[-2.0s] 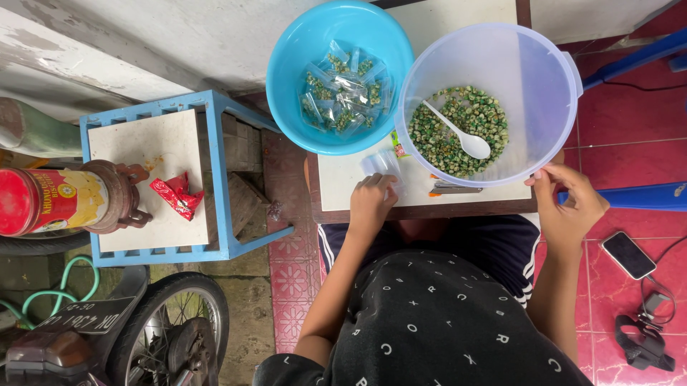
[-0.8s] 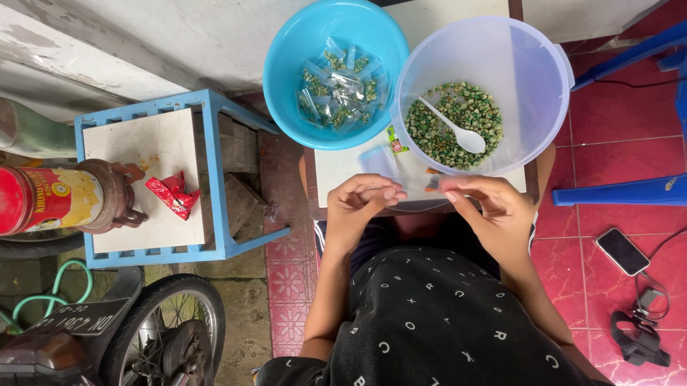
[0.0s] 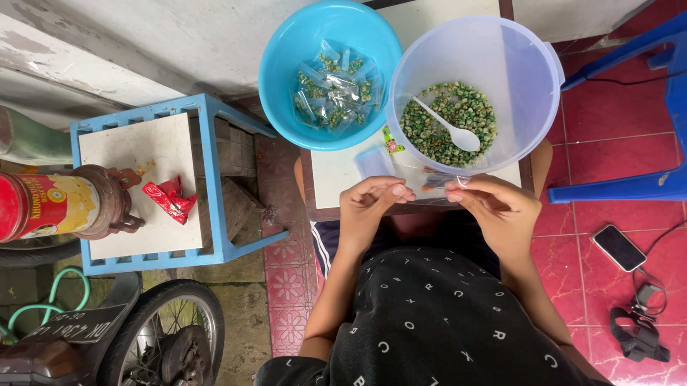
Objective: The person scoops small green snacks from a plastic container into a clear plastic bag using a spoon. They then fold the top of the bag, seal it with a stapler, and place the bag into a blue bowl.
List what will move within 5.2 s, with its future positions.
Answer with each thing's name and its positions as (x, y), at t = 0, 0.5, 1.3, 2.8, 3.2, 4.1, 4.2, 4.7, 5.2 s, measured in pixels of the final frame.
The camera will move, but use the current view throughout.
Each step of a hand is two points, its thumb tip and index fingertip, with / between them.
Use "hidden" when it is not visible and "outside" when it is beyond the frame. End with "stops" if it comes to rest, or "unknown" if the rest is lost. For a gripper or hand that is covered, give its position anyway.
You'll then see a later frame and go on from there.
small clear plastic bag: (432, 188) (428, 186) (429, 185) (435, 185) (431, 193) (412, 199) (407, 198) (409, 205) (412, 218)
left hand: (404, 188)/(405, 182) (405, 186)/(406, 177) (405, 185)/(407, 169) (410, 187)/(412, 180) (413, 191)/(417, 185) (404, 201)/(409, 185) (400, 205)/(406, 185) (406, 210)/(407, 190) (405, 205)/(421, 204)
right hand: (449, 195)/(460, 186) (456, 190)/(455, 187) (451, 197)/(452, 187) (447, 200)/(447, 187) (449, 202)/(439, 194) (445, 214)/(432, 183) (438, 221)/(426, 190) (446, 227)/(419, 208) (468, 255)/(424, 221)

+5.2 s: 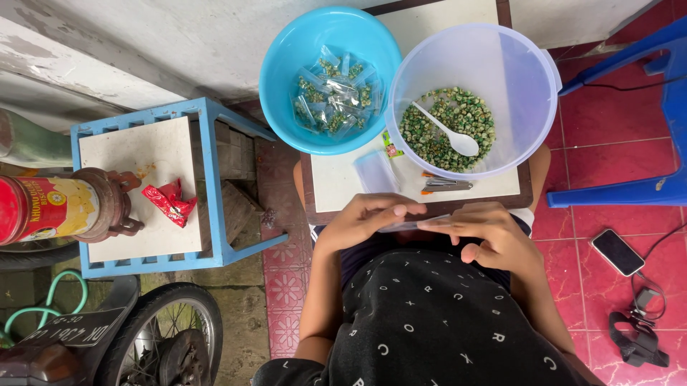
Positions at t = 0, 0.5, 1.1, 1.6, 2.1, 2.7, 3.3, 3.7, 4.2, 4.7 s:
small clear plastic bag: (413, 223) (420, 231) (421, 223) (418, 215) (420, 217) (420, 218) (418, 216) (418, 213) (418, 213) (423, 211)
left hand: (407, 210)/(422, 209) (419, 233)/(426, 217) (425, 223)/(431, 208) (417, 232)/(421, 203) (412, 232)/(418, 206) (418, 237)/(426, 209) (422, 233)/(424, 212) (419, 229)/(420, 214) (419, 226)/(420, 214) (429, 222)/(429, 210)
right hand: (469, 260)/(426, 226) (465, 272)/(424, 235) (496, 238)/(432, 226) (495, 239)/(438, 207) (488, 241)/(433, 211) (492, 239)/(432, 217) (478, 240)/(432, 215) (478, 237)/(432, 209) stops

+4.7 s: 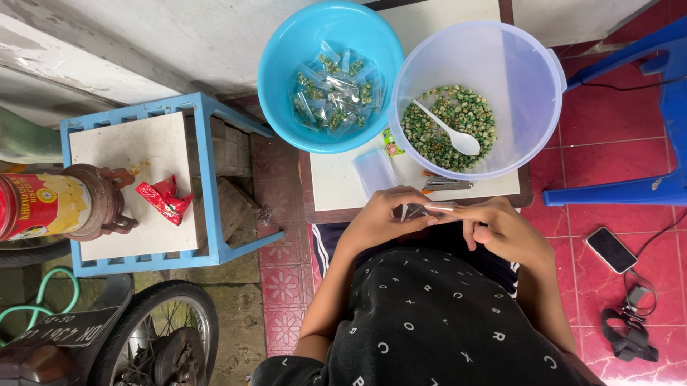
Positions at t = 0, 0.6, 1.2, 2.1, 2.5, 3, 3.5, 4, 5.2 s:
small clear plastic bag: (427, 211) (430, 205) (419, 196) (387, 201) (384, 200) (377, 196) (370, 194) (381, 191) (377, 192)
white plastic spoon: (451, 132) (451, 132) (451, 132) (451, 132) (455, 128) (461, 133) (443, 120) (472, 87) (449, 125)
left hand: (433, 223)/(434, 211) (428, 220)/(433, 186) (408, 205)/(416, 170) (368, 215)/(374, 177) (366, 215)/(370, 178) (364, 211)/(368, 176) (359, 209)/(362, 177) (370, 207)/(375, 174) (369, 208)/(373, 175)
right hand: (484, 240)/(436, 207) (491, 240)/(443, 203) (500, 235)/(453, 200) (441, 97)/(425, 103) (443, 102)/(428, 113) (443, 97)/(446, 106) (458, 84)/(456, 95) (503, 63)/(495, 75) (477, 104)/(474, 114)

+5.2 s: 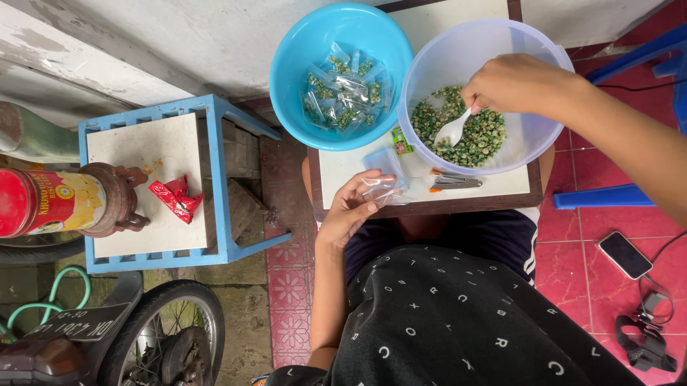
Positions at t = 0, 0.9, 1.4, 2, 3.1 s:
small clear plastic bag: (385, 190) (386, 186) (394, 171) (401, 168) (389, 170)
white plastic spoon: (457, 124) (469, 112) (487, 99) (455, 137) (425, 151)
left hand: (377, 205)/(381, 173) (382, 201)/(381, 169) (387, 187)/(377, 156) (403, 186)/(388, 159) (397, 182)/(376, 164)
right hand: (484, 105)/(482, 114) (511, 83)/(493, 97) (534, 69)/(516, 79) (508, 108)/(484, 121) (453, 147)/(455, 145)

